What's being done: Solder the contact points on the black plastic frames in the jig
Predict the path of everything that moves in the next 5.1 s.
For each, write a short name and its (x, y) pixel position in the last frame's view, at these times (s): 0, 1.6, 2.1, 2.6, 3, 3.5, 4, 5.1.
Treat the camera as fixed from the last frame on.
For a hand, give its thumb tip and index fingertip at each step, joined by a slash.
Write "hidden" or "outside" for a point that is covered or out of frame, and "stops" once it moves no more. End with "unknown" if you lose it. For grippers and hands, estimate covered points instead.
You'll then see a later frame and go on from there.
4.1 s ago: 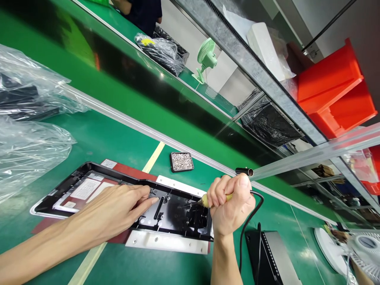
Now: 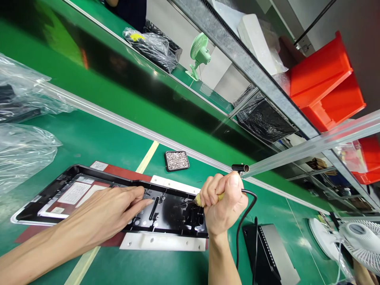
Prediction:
yellow-handled corded soldering iron: (205, 199) (204, 199) (204, 198) (205, 199) (205, 199) (212, 198) (213, 205) (166, 215)
left hand: (149, 198)/(130, 209) (148, 198)/(137, 202) (148, 198)/(136, 202) (148, 197)/(135, 202) (147, 197)/(135, 202) (147, 197)/(135, 202) (147, 198)/(136, 202) (149, 197)/(139, 201)
right hand: (232, 171)/(222, 196) (228, 172)/(221, 196) (231, 171)/(220, 195) (229, 171)/(220, 196) (229, 172)/(221, 196) (242, 174)/(233, 195) (274, 183)/(246, 208) (208, 182)/(190, 216)

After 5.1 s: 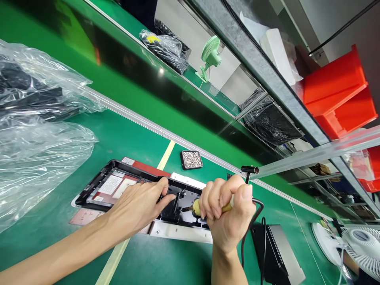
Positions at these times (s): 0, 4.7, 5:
yellow-handled corded soldering iron: (208, 207) (228, 206) (227, 205)
left hand: (170, 193)/(161, 196) (239, 182)/(236, 203) (239, 180)/(238, 196)
right hand: (244, 181)/(227, 209) (214, 183)/(201, 187) (217, 180)/(203, 190)

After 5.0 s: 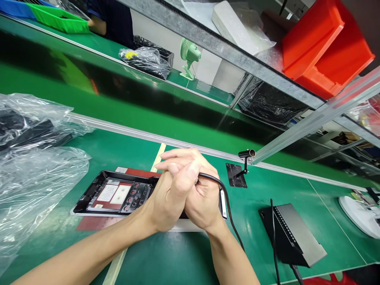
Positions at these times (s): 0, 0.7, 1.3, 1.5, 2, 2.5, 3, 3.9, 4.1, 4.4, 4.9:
left hand: (200, 162)/(212, 178) (199, 163)/(207, 185) (199, 163)/(206, 180) (198, 162)/(207, 181) (198, 163)/(203, 180) (198, 161)/(201, 182) (192, 162)/(196, 182) (193, 163)/(204, 177) (193, 163)/(206, 177) (197, 163)/(211, 183) (195, 164)/(214, 180)
right hand: (173, 165)/(156, 176) (172, 168)/(157, 174) (174, 165)/(161, 175) (174, 165)/(161, 175) (177, 165)/(159, 174) (177, 166)/(160, 174) (173, 168)/(159, 168) (172, 168)/(161, 168) (173, 167)/(163, 168) (173, 168)/(164, 165) (172, 169)/(164, 170)

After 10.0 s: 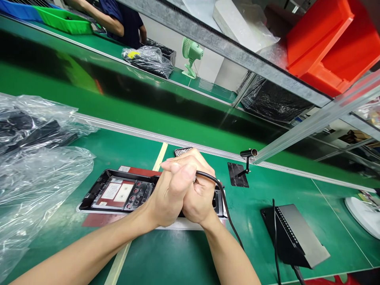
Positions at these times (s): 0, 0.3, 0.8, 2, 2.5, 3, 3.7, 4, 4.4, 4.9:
yellow-handled corded soldering iron: (190, 184) (190, 184) (190, 183) (190, 183) (190, 183) (190, 184) (189, 190) (185, 191) (175, 192) (168, 194)
right hand: (171, 170)/(162, 175) (170, 168)/(163, 176) (173, 168)/(161, 172) (175, 166)/(160, 173) (173, 167)/(160, 173) (174, 168)/(161, 173) (181, 171)/(163, 164) (181, 172)/(164, 153) (187, 169)/(162, 169) (188, 162)/(182, 189)

